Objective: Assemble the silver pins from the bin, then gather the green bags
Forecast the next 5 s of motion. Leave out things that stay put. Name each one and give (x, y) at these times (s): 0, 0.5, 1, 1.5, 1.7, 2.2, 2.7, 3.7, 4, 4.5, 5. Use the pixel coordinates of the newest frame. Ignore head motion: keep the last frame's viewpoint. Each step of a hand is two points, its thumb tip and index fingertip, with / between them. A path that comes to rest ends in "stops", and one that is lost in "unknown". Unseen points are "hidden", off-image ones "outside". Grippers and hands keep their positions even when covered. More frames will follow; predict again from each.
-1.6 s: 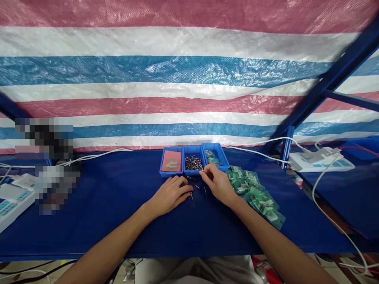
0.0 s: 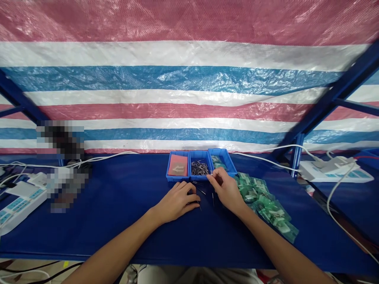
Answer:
silver pin: (208, 175) (211, 174) (211, 171) stops
left hand: (199, 205)/(200, 201) (199, 205)/(200, 199) (199, 205)/(203, 197) (199, 204)/(204, 196) (199, 205)/(204, 196) (199, 204)/(203, 196) stops
right hand: (209, 175)/(214, 180) (210, 173)/(215, 177) (213, 170)/(211, 172) stops

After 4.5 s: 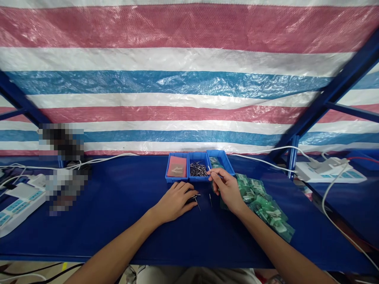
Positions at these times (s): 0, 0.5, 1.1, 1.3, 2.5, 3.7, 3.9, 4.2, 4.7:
silver pin: (210, 170) (210, 170) (211, 170) (211, 170) (208, 172) (208, 173) (208, 173) (206, 177) (207, 173)
right hand: (212, 172)/(208, 173) (212, 171)/(208, 173) (212, 172)/(211, 173) (212, 173)/(211, 174) (209, 175)/(210, 175) (210, 175)/(209, 176) (210, 176)/(209, 176) (207, 178)/(207, 179) (209, 175)/(206, 178)

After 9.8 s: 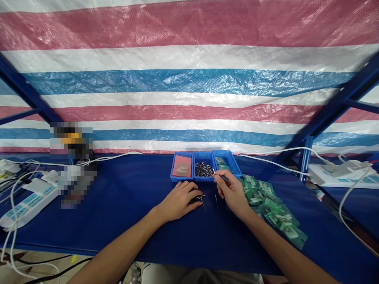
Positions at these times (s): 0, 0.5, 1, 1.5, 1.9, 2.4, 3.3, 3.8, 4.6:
right hand: (216, 176)/(214, 177) (216, 175)/(213, 176) (217, 176)/(216, 176) (215, 177)/(218, 179) (216, 175)/(215, 176) (218, 174)/(218, 175) (218, 174)/(216, 176) (219, 172)/(215, 173) (201, 200)/(202, 198)

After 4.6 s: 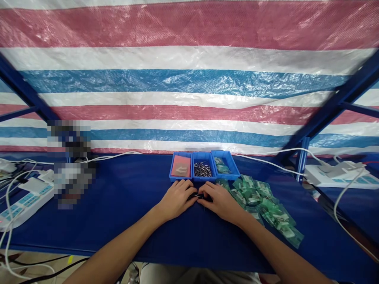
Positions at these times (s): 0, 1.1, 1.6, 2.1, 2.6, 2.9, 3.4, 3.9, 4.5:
silver pin: hidden hidden hidden hidden hidden hidden (208, 189) (211, 183) (208, 180)
right hand: (200, 200)/(201, 198) (201, 195)/(201, 197) (204, 197)/(207, 197) (208, 197)/(211, 200) (206, 194)/(208, 198) (206, 195)/(208, 198) (208, 191)/(210, 194) (210, 183)/(213, 189) (212, 179)/(205, 179)

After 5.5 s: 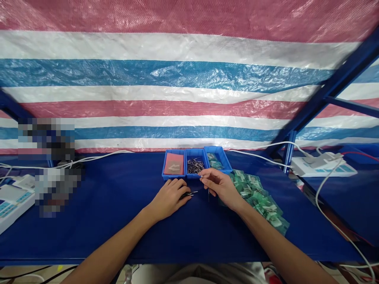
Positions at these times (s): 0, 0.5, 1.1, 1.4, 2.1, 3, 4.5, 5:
silver pin: (201, 176) (205, 174) (203, 176) (204, 174) (205, 177) (195, 190) (202, 172) (204, 172)
right hand: (202, 179)/(200, 175) (207, 173)/(205, 174) (205, 176)/(203, 177) (206, 174)/(202, 178) (204, 174)/(206, 182) (198, 189)/(198, 193) (206, 174)/(199, 169) (206, 172)/(202, 174)

